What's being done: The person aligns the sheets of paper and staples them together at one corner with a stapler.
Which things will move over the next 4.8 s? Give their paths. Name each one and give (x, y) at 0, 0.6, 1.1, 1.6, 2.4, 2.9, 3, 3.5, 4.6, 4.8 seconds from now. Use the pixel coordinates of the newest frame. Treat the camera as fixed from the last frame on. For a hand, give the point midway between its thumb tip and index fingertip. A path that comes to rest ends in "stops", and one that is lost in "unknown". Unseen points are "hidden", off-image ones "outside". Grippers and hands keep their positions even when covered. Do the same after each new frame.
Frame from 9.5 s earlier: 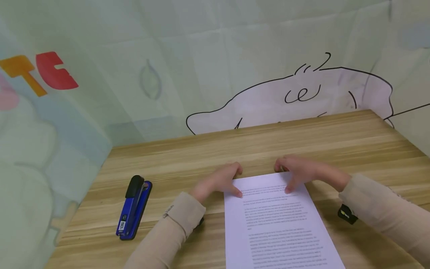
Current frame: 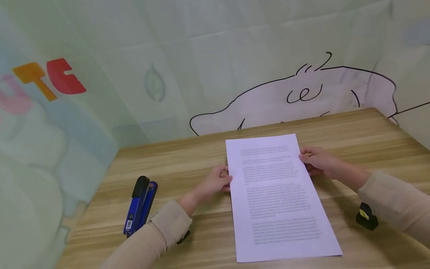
printed white paper sheet: (276, 194) (277, 200) (278, 199) (279, 200) (279, 201) (280, 202) stops
blue and black stapler: (140, 205) (140, 205) (140, 205) (142, 210) (155, 193) (189, 167) (196, 164) (208, 163) (215, 165) (214, 165)
left hand: (226, 175) (226, 180) (218, 178) (149, 177) (151, 180) (183, 160) (190, 159) (203, 157) (212, 160) (213, 160)

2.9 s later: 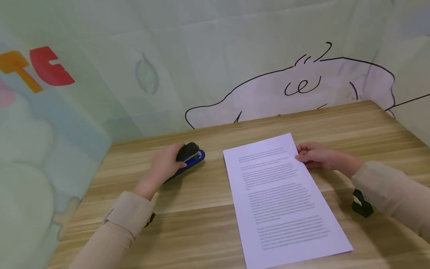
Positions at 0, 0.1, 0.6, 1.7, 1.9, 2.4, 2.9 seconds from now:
blue and black stapler: (185, 162) (192, 159) (204, 157) (211, 160) (211, 160) (209, 162) hidden
left hand: (178, 155) (185, 153) (199, 152) (209, 154) (209, 154) (214, 134) unknown

